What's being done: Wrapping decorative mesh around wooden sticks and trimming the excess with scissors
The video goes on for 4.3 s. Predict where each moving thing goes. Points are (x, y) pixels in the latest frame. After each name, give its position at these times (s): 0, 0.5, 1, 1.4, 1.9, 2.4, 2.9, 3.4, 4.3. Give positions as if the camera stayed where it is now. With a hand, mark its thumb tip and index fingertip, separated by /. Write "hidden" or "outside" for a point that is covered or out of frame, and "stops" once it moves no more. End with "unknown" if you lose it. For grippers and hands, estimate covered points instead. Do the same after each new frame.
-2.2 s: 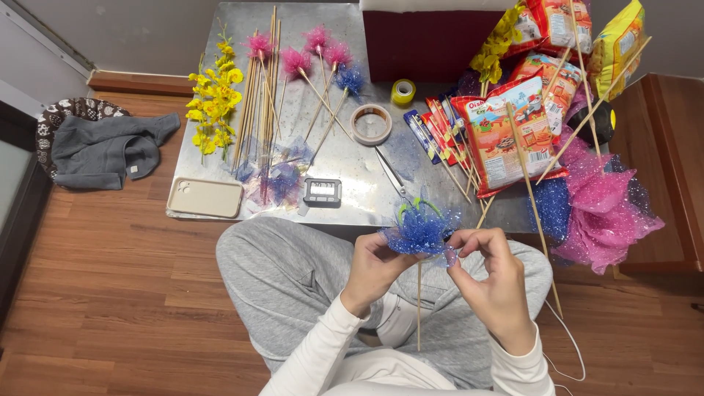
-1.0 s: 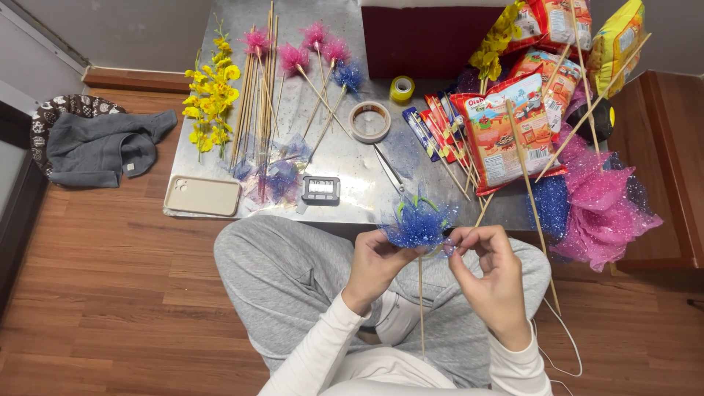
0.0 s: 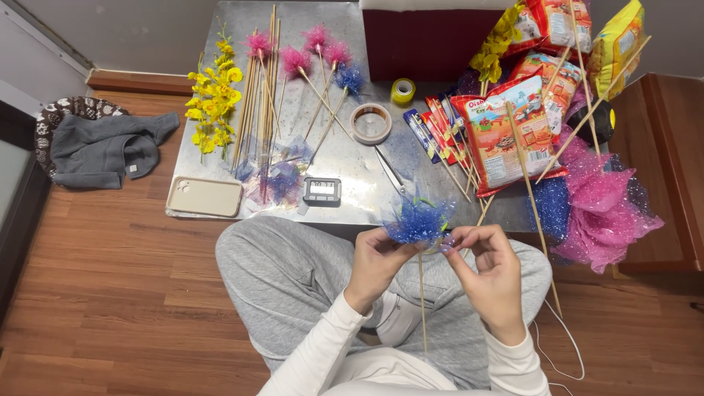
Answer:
right hand: (447, 258)/(465, 245) (452, 265)/(463, 255) (451, 258)/(466, 238) (448, 260)/(461, 232) (444, 249)/(461, 225) (444, 242)/(465, 242) (440, 252)/(460, 226) (442, 255)/(459, 246) (435, 247)/(455, 225)

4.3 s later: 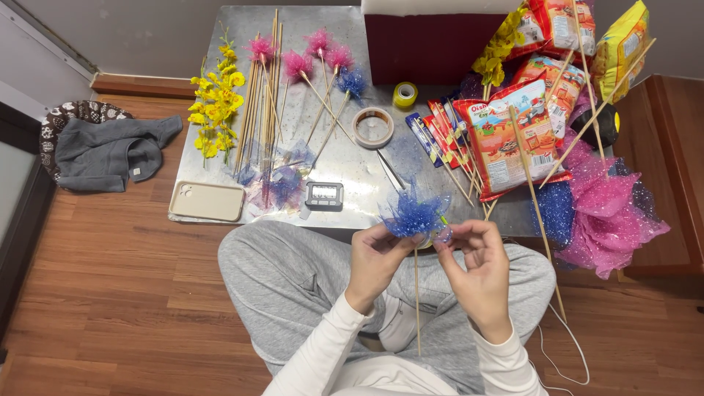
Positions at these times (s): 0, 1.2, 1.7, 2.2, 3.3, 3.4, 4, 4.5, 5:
blue mesh flower on a wooden stick: (416, 218) (432, 276) (422, 298) (404, 294) (405, 284) (404, 283) (404, 277) (405, 300) (404, 318)
small yellow tape roll with white core: (426, 241) (410, 246) (404, 274) (382, 278) (384, 277) (383, 276) (384, 275) (388, 289) (386, 305)
left hand: (418, 242)/(418, 227) (415, 296)/(410, 285) (408, 318)/(406, 308) (394, 313)/(390, 308) (397, 302)/(394, 297) (397, 301)/(393, 298) (397, 294)/(393, 292) (398, 316)/(394, 308) (396, 335)/(392, 327)
right hand: (437, 251)/(457, 229) (420, 233)/(436, 225) (414, 221)/(426, 221) (387, 229)/(392, 227) (384, 222)/(380, 213) (383, 223)/(380, 216) (373, 203)/(372, 197) (370, 206)/(368, 199) (370, 200)/(366, 193)

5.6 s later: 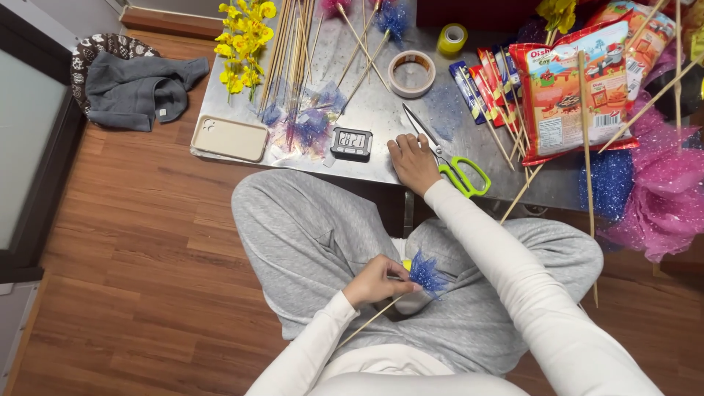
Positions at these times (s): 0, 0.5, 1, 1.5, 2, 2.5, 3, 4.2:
blue mesh flower on a wooden stick: (425, 275) (427, 276) (425, 274) (427, 277) (430, 275) (430, 274) (431, 274) (457, 146)
small yellow tape roll with white core: (406, 265) (408, 263) (406, 259) (407, 259) (408, 255) (408, 256) (408, 255) (473, 160)
green-handled scissors: (439, 153) (439, 153) (438, 155) (468, 190) (496, 252) (484, 251) (482, 253) (466, 153)
left hand: (415, 292)/(409, 286) (417, 292)/(412, 287) (417, 291)/(410, 286) (417, 292)/(412, 286) (419, 287)/(414, 285) (420, 286)/(414, 286) (421, 287)/(415, 286) (460, 159)/(450, 169)
right hand: (394, 152)/(392, 147) (394, 147)/(400, 143) (462, 196)/(469, 174) (471, 211)/(485, 198) (516, 275)/(532, 276) (508, 270)/(515, 273) (508, 272)/(510, 274) (466, 185)/(485, 175)

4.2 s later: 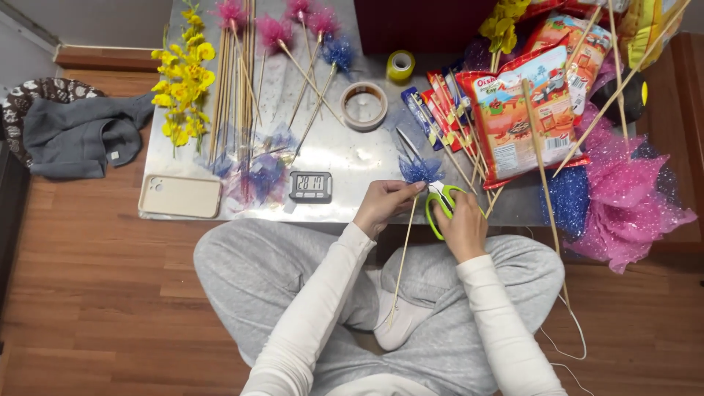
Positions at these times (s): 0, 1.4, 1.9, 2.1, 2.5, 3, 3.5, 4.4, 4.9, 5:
blue mesh flower on a wooden stick: (419, 173) (348, 217) (344, 220) (356, 214) (378, 223) (382, 226) (387, 240) (386, 255) (388, 262) (387, 261)
small yellow tape roll with white core: (436, 188) (410, 197) stops
left hand: (423, 186)/(415, 196) (351, 230)/(352, 236) (352, 230)/(351, 238) (361, 230)/(363, 232) (380, 243)/(382, 234) (386, 246)/(388, 234) (391, 258)/(394, 251) (388, 277)/(387, 265) (394, 293)/(389, 275) (392, 288)/(390, 275)
right hand: (434, 206)/(452, 195) (384, 216)/(386, 224) (387, 218)/(385, 218) (392, 238)/(392, 233) (401, 249)/(403, 240) (404, 253)/(406, 247) (389, 270)/(397, 259) (385, 286)/(402, 273) (391, 292)/(409, 280) (391, 293)/(408, 279)

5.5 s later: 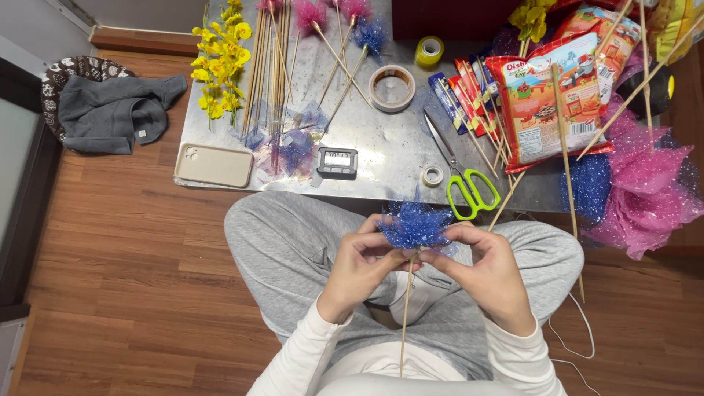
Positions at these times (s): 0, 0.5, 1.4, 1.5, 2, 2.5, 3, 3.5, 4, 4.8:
blue mesh flower on a wooden stick: (416, 229) (418, 228) (420, 231) (421, 231) (424, 235) (424, 237) (424, 238) (424, 240) (429, 247) (437, 243)
left hand: (414, 250)/(415, 238) (417, 249)/(420, 239) (415, 256)/(420, 248) (416, 256)/(421, 250) (419, 257)/(422, 250) (414, 266)/(420, 254) (413, 264)/(420, 255) (411, 271)/(416, 259) (418, 277)/(425, 264) (421, 264)/(425, 259)
right hand: (418, 265)/(435, 250) (427, 261)/(443, 245) (434, 262)/(434, 249) (433, 262)/(432, 246) (437, 265)/(431, 241) (435, 270)/(433, 245) (433, 271)/(433, 248) (431, 275)/(432, 253) (441, 278)/(434, 252) (445, 272)/(440, 243)

